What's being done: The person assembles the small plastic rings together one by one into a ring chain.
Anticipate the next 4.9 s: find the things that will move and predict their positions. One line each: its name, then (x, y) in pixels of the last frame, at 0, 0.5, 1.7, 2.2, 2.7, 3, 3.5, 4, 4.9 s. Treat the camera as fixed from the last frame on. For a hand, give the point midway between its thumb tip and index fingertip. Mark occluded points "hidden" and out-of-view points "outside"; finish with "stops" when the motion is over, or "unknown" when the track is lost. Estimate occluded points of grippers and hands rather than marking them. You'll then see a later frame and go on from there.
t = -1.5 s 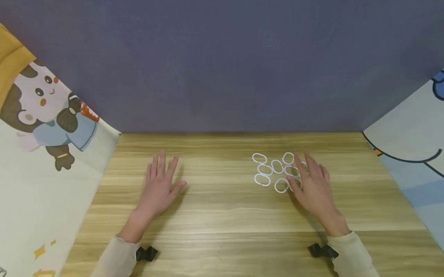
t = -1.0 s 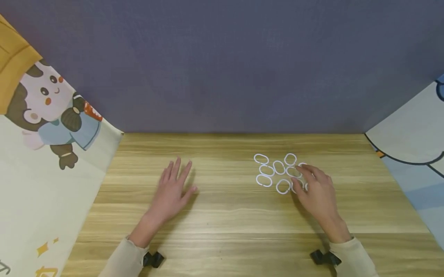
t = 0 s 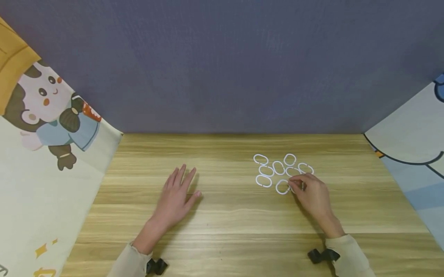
white plastic ring: (283, 187) (283, 187) (278, 186) (265, 191) (254, 199) (251, 201) (247, 202) (242, 198) (235, 193)
left hand: (199, 182) (198, 183) (215, 191) (230, 197) (243, 201) (246, 202) (243, 203) (237, 200) (230, 195)
right hand: (293, 183) (291, 184) (289, 182) (277, 189) (265, 195) (261, 198) (260, 197) (268, 188) (273, 181)

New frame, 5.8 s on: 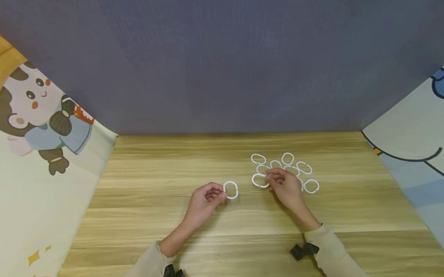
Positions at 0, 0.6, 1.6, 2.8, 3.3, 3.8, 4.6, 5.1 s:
white plastic ring: (230, 190) (234, 191) (236, 194) (239, 201) (239, 194) (240, 199) (235, 200) (235, 200)
white plastic ring: (260, 181) (257, 183) (249, 189) (248, 195) (248, 195) (247, 200) (240, 195) (239, 195)
left hand: (228, 196) (231, 197) (234, 200) (235, 201) (235, 199) (239, 201) (233, 197) (232, 196)
right hand: (269, 177) (266, 184) (257, 194) (255, 190) (256, 191) (254, 194) (264, 182) (269, 177)

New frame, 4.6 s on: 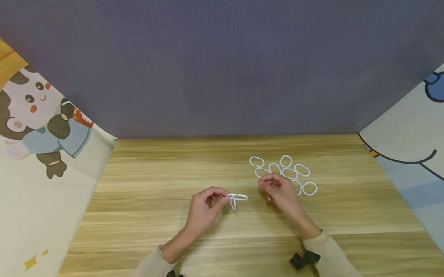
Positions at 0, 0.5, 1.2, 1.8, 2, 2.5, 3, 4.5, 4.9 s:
white plastic ring: (262, 173) (262, 173) (262, 173) (265, 172) (267, 172) (264, 175) (261, 175) (245, 189) (249, 193)
right hand: (262, 185) (267, 180) (268, 179) (274, 175) (276, 174) (273, 174) (271, 174) (253, 187) (256, 189)

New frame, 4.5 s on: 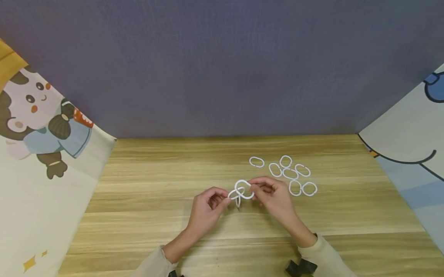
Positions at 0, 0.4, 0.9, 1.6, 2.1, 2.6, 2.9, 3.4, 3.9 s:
white plastic ring: (238, 201) (237, 202) (231, 203) (240, 206) (240, 208) (234, 210) stops
white plastic ring: (237, 193) (234, 194) (237, 200) (239, 200) (238, 204) (235, 204) stops
white plastic ring: (244, 189) (248, 194) (247, 199) (246, 202) (243, 202) (240, 201) (239, 199) stops
right hand: (252, 188) (256, 190) (256, 190) (255, 194) (251, 195) (258, 193) (266, 192) (282, 192) (293, 190)

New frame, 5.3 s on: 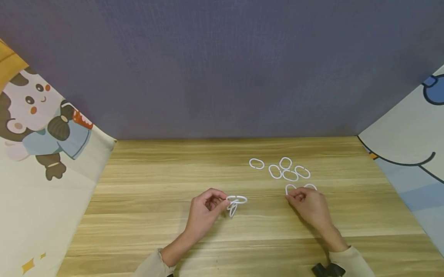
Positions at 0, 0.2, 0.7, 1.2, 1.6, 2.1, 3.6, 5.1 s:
white plastic ring: (232, 210) (233, 210) (232, 210) (232, 210) (232, 209) (233, 210) (238, 212) (240, 214)
white plastic ring: (232, 204) (232, 204) (232, 204) (232, 203) (232, 203) (232, 204) (235, 207) (241, 207)
white plastic ring: (237, 199) (237, 199) (237, 198) (237, 198) (237, 197) (237, 197) (240, 199) (238, 209)
white plastic ring: (291, 192) (290, 192) (291, 187) (290, 186) (287, 185) (282, 183) (247, 194) (252, 205)
right hand: (292, 200) (293, 200) (298, 194) (301, 193) (298, 192) (293, 191) (259, 202) (261, 199)

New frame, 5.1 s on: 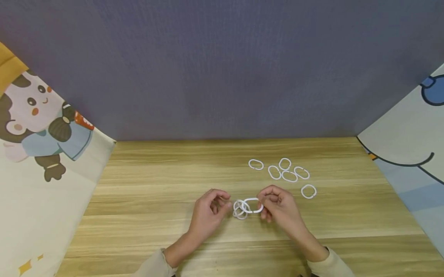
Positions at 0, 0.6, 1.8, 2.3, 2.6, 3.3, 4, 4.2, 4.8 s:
white plastic ring: (253, 205) (252, 209) (242, 202) stops
left hand: (233, 205) (243, 213) (236, 207) stops
right hand: (261, 200) (260, 205) (273, 197) (298, 186) (310, 182) (314, 189) (313, 188) (312, 191) (313, 186)

